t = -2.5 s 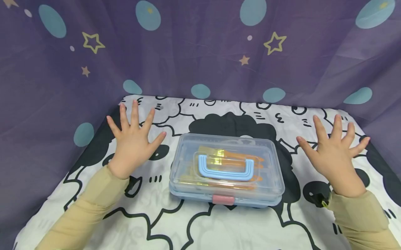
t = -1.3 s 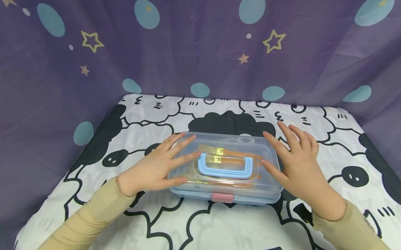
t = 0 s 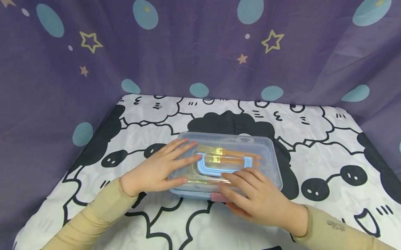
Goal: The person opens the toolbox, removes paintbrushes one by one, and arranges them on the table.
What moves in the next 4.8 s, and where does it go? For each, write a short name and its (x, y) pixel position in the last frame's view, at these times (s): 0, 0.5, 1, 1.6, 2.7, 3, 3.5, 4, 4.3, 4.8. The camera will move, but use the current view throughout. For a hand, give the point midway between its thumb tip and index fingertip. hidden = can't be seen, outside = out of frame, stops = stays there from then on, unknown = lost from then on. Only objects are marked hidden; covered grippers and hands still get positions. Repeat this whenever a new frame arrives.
right hand: (218, 193) (215, 200) (216, 208) (212, 205) stops

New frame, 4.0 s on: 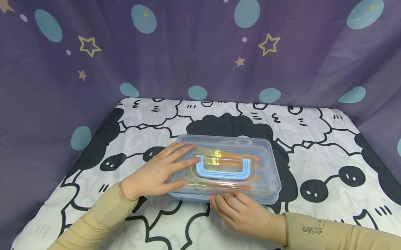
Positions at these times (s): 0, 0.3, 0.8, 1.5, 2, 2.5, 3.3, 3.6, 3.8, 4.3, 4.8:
right hand: (212, 204) (212, 203) (212, 204) (211, 208) (213, 212) (214, 215) (213, 224) stops

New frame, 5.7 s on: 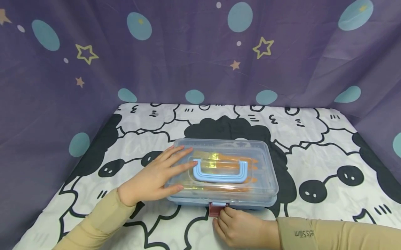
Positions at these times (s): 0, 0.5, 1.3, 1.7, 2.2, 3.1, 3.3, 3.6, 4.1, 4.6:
right hand: (212, 226) (212, 226) (214, 227) (216, 226) (221, 213) (251, 171) (255, 176) (258, 183) (256, 186) (257, 183)

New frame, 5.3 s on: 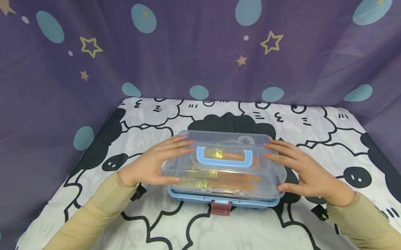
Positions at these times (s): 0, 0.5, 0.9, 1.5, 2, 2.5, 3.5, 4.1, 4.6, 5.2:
blue plastic toolbox with clear lid: (224, 169) (225, 169) (224, 169) (225, 168) (225, 168) (225, 167) (224, 165) (224, 164) (224, 161) (225, 160)
left hand: (185, 165) (184, 162) (184, 162) (179, 156) (178, 161) (177, 154) (176, 134) (171, 129) (168, 124) (168, 121)
right hand: (265, 172) (261, 182) (260, 179) (264, 172) (267, 165) (268, 159) (275, 141) (278, 137) (277, 132) (275, 123)

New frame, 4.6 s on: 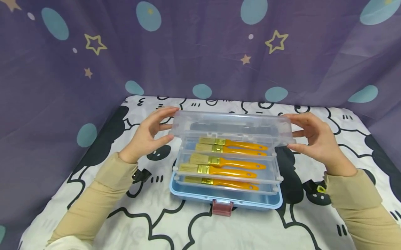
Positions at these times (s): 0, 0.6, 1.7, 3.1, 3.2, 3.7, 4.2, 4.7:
blue plastic toolbox with clear lid: (227, 160) (228, 159) (228, 154) stops
left hand: (172, 122) (171, 119) (174, 112) (176, 109) (177, 109) (175, 105) (170, 102) (170, 102)
right hand: (281, 131) (279, 122) (277, 106) (275, 110) (275, 110) (275, 109) (278, 109) (280, 108)

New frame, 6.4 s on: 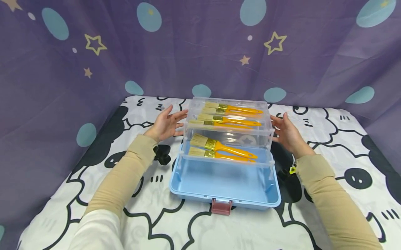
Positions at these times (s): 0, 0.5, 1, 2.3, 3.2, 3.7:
left hand: (176, 107) (177, 110) (178, 113) (182, 110) (185, 116) (185, 118)
right hand: (272, 113) (270, 116) (269, 118) (269, 117) (272, 101) (266, 83)

